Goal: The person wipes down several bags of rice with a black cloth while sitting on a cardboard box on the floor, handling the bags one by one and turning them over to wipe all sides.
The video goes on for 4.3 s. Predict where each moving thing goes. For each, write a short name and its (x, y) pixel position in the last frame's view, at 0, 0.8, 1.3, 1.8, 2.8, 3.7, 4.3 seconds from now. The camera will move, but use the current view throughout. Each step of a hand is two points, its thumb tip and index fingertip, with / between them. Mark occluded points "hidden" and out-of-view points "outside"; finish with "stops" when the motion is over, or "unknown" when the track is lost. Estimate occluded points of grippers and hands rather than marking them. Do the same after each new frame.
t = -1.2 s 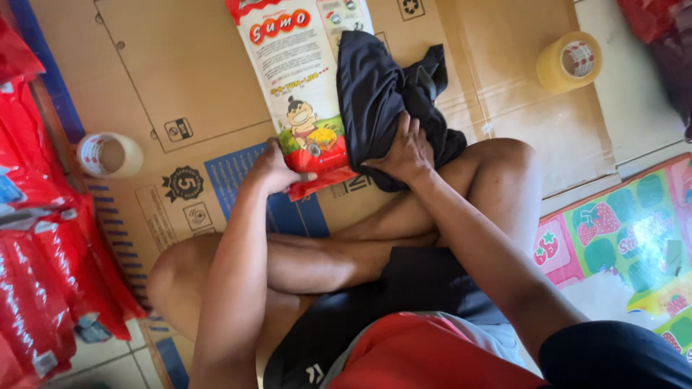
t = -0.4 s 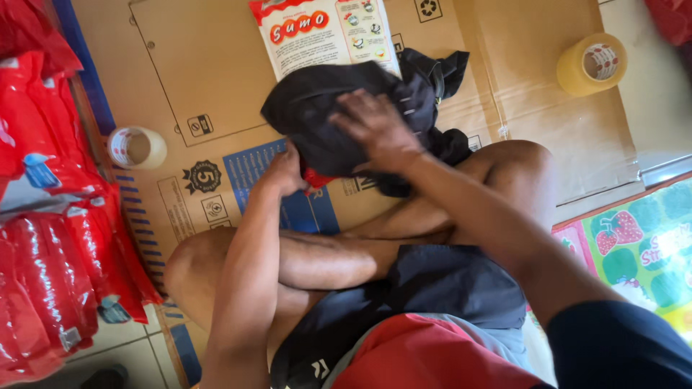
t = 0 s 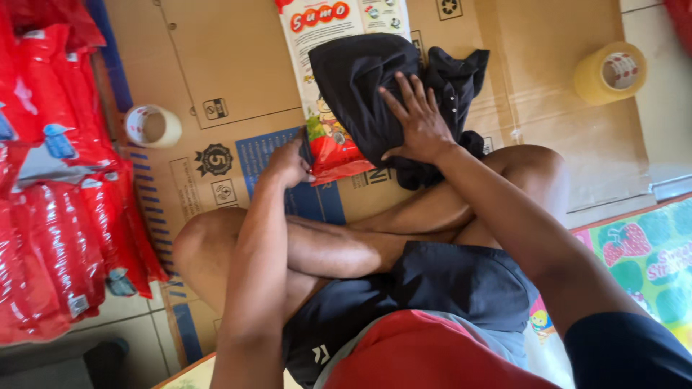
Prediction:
black cloth: (395, 103) (373, 114) (404, 106) (433, 67) (366, 101) (331, 80) (414, 69)
red and white Sumo rice bag: (341, 70) (350, 62) (339, 71) (336, 87) (356, 66) (371, 90) (339, 102)
left hand: (316, 185)/(306, 139) (315, 181)/(309, 168) (336, 175)/(312, 164) (425, 163)/(417, 161) (281, 120)/(264, 117) (248, 82)/(265, 113) (310, 111)/(281, 111)
right hand: (387, 161)/(381, 89) (373, 167)/(352, 105) (376, 158)/(410, 117) (414, 74)/(421, 36) (360, 128)/(358, 79) (283, 71)/(293, 34) (403, 47)/(436, 11)

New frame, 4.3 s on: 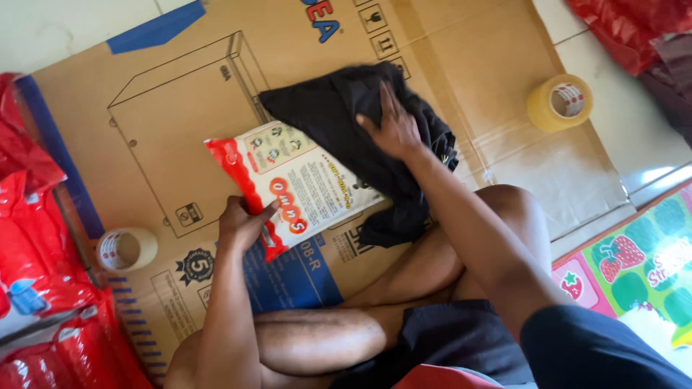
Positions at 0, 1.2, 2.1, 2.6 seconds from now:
black cloth: (373, 135) (410, 147) (455, 111) (464, 104)
red and white Sumo rice bag: (308, 178) (319, 157) (415, 82) (418, 79)
left hand: (280, 203)/(251, 204) (293, 186)/(265, 186) (472, 195)/(457, 176) outside
right hand: (358, 119)/(380, 81) (415, 128)/(425, 132) (438, 141)/(427, 105) (436, 141)/(437, 117)

